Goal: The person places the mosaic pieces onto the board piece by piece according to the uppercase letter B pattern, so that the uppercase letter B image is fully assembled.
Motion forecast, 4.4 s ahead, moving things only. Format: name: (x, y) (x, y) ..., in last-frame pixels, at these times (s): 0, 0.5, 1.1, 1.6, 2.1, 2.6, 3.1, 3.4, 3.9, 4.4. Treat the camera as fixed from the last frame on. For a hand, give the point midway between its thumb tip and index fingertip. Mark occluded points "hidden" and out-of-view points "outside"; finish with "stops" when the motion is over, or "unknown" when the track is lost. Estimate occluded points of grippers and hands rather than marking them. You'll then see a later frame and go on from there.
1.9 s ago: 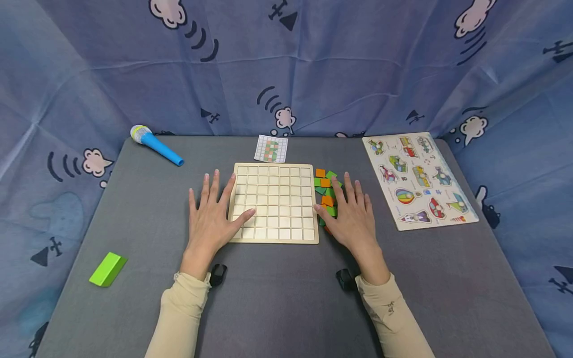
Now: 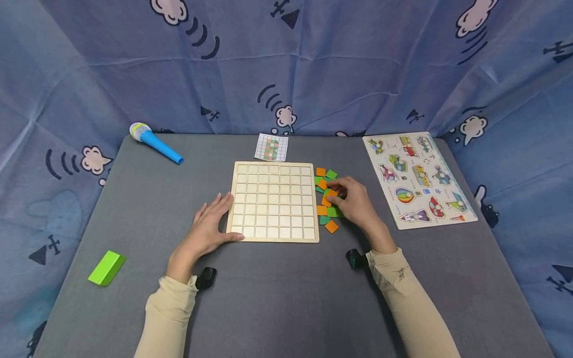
orange square tile: (331, 194) (323, 185) (287, 178) (267, 179) stops
right hand: (336, 191) (327, 185) (292, 178) (278, 177) (274, 175) (274, 176) (296, 173) (324, 171) (337, 173) (339, 175)

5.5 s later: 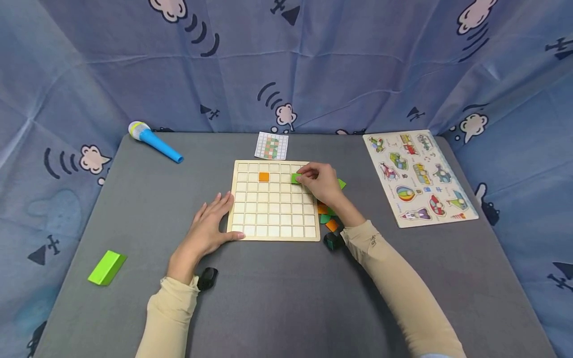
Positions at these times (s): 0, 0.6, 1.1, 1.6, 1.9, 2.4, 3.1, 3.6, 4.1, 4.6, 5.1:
light green square tile: (295, 179) (280, 178) (275, 177) stops
dark green quarter-circle tile: hidden hidden (328, 181) (328, 181) (328, 181) (329, 181) (329, 180) (330, 177) (319, 174) (302, 177) (287, 177)
right hand: (307, 176) (292, 175) (285, 175) (285, 174) (287, 175) (317, 177) (336, 180) (338, 178) (327, 176) (311, 177) (298, 175)

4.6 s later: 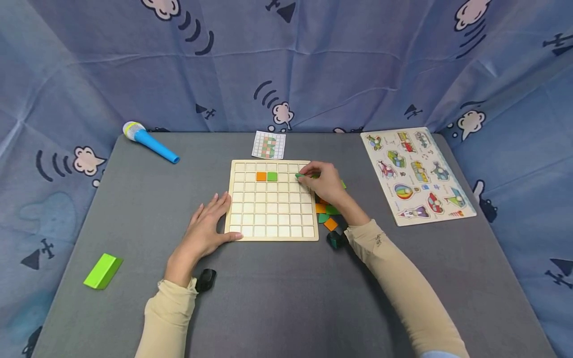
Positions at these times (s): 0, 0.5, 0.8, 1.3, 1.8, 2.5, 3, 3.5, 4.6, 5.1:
dark green quarter-circle tile: (299, 176) (284, 176) stops
orange square tile: hidden hidden hidden hidden hidden (327, 182) (329, 183) (320, 174) (281, 185) (283, 187)
right hand: (308, 176) (296, 175) (293, 175) (295, 177) (314, 175) (333, 172) (336, 181) (326, 177) (293, 182) (293, 185)

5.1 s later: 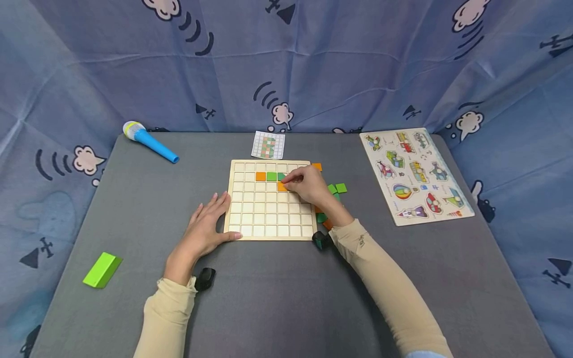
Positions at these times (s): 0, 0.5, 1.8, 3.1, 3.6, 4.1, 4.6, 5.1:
light green square tile: hidden hidden (318, 179) (268, 185) (260, 186) stops
right hand: (292, 184) (300, 180) (328, 180) (279, 184) (272, 184) (272, 184) (293, 184) (317, 184)

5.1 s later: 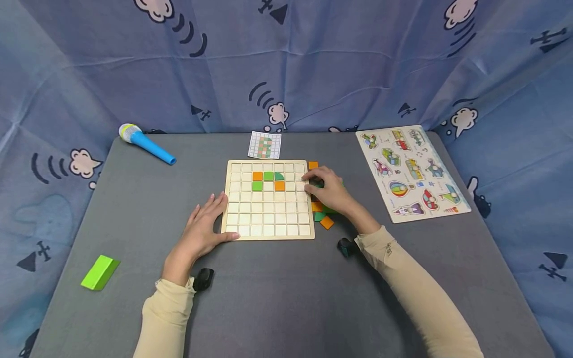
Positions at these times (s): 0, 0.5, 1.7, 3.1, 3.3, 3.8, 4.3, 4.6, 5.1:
orange square tile: (321, 198) (321, 198) (321, 198) (321, 190) (320, 190) (286, 187) (260, 194) (256, 196) (256, 197)
right hand: (313, 183) (327, 183) (334, 189) (331, 193) (329, 191) (299, 186) (272, 192) stops

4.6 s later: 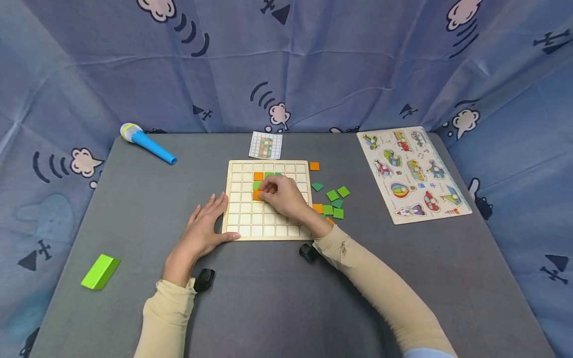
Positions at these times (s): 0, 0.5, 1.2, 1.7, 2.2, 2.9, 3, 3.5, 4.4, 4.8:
light green square tile: (332, 195) (332, 195) (332, 195) (332, 195) (335, 200) (332, 202) (332, 202) (320, 195) (271, 197) (269, 197)
right hand: (269, 194) (271, 194) (305, 188) (333, 199) (341, 205) (341, 204) (341, 204) (328, 195) (282, 194) (280, 194)

